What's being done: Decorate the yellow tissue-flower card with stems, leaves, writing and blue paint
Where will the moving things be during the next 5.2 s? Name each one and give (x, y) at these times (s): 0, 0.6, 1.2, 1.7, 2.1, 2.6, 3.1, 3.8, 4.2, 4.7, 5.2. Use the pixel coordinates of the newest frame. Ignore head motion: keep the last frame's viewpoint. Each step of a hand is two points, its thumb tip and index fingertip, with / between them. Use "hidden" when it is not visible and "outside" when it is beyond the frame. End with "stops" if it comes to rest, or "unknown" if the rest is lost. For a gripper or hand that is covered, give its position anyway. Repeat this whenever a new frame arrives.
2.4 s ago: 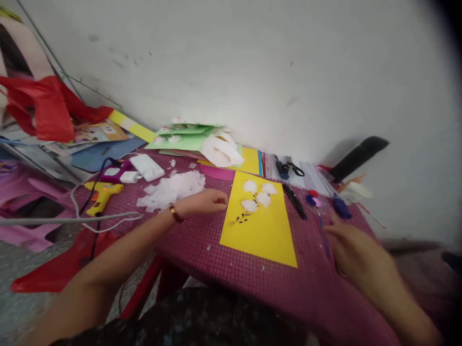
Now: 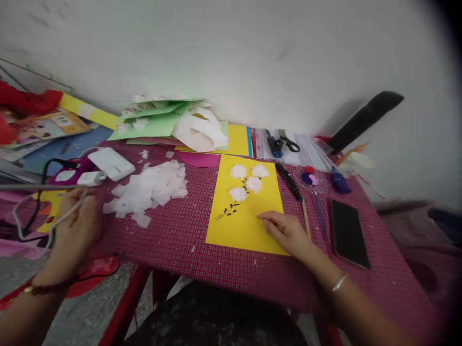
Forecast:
pile of white tissue squares: (149, 189) (149, 189) (149, 189) (158, 193) (159, 196) (161, 200) (163, 196) (165, 198) (173, 194) (167, 184) (173, 190)

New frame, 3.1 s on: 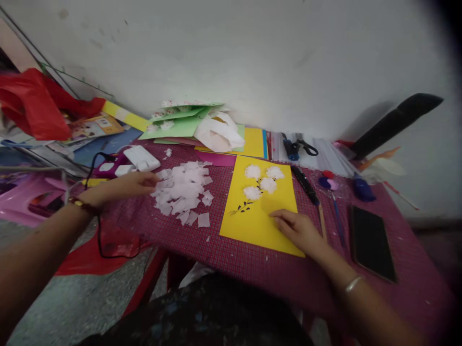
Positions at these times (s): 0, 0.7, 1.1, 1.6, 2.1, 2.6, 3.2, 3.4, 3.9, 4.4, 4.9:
pile of white tissue squares: (182, 190) (184, 191) (194, 187) (188, 179) (190, 184) stops
left hand: (156, 189)/(159, 185) (174, 173)/(174, 172) (187, 197)/(192, 193) (191, 200)/(195, 198) (189, 195)/(200, 189) (213, 180)/(207, 184) unknown
right hand: (276, 219)/(268, 219) (277, 219)/(268, 219) (276, 220)/(268, 220) (276, 219)/(268, 219) (276, 219)/(268, 219) (276, 220)/(267, 220) (274, 217)/(265, 218) (273, 220)/(265, 219) (274, 220)/(266, 218) (285, 210)/(288, 221) (283, 220)/(284, 226)

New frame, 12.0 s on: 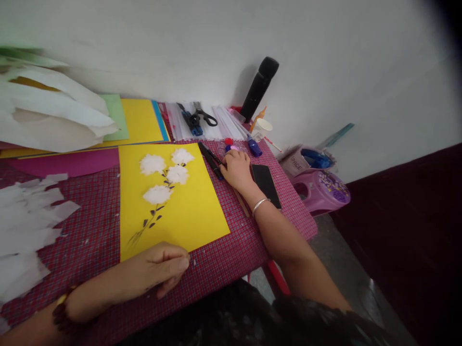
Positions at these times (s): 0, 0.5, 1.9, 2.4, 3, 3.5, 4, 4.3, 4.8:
black brush pen with grey end: (214, 158) (202, 155) (204, 233) (254, 174) (202, 176) (206, 176) (212, 178) (209, 179) (209, 181)
left hand: (190, 259)/(168, 286) (184, 277)/(168, 283) unknown
right hand: (221, 165)/(221, 163) (220, 162)/(222, 166) (187, 227)/(202, 251) (269, 145)/(272, 169) (195, 192)/(197, 193) (198, 193)/(200, 195) (207, 193)/(209, 197) (203, 194)/(204, 197) (202, 196)/(203, 198)

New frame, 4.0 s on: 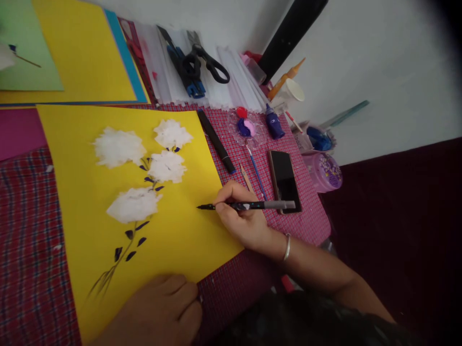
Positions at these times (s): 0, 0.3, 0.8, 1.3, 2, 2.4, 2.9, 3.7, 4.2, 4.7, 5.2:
black brush pen with grey end: (246, 206) (240, 208) (237, 208) (238, 208) (238, 212) (242, 208) stops
left hand: (181, 307)/(190, 327) (185, 305)/(192, 326) (196, 300)/(192, 324) (200, 301)/(191, 326) (197, 303)/(190, 325) (197, 303)/(192, 325) (187, 301)/(191, 326) (194, 300)/(193, 324) (191, 300)/(192, 326) stops
right hand: (217, 204)/(221, 210) (211, 206)/(214, 211) (209, 208)/(212, 212) (211, 208)/(213, 214) (210, 213)/(214, 217) (213, 206)/(217, 213) stops

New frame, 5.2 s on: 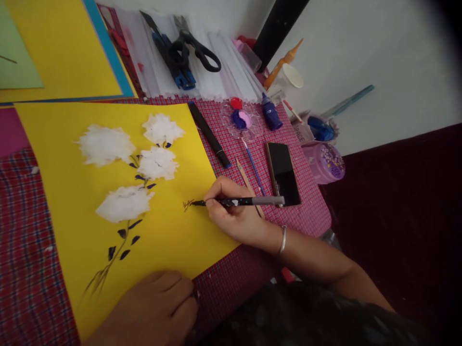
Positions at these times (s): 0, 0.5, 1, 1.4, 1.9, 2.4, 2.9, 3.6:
black brush pen with grey end: (238, 202) (237, 202) (237, 203) (253, 180) (246, 207) (240, 221) stops
left hand: (185, 296)/(190, 320) (190, 297)/(190, 320) (183, 296)/(192, 318) (187, 297)/(191, 319) (207, 310)/(190, 324) (202, 305)/(192, 324) (193, 296)/(191, 322) (189, 297)/(188, 323)
right hand: (208, 202)/(212, 208) (210, 203)/(214, 210) (208, 205)/(212, 209) (234, 172)/(226, 188) (212, 216)/(216, 212) (209, 224)/(211, 227) stops

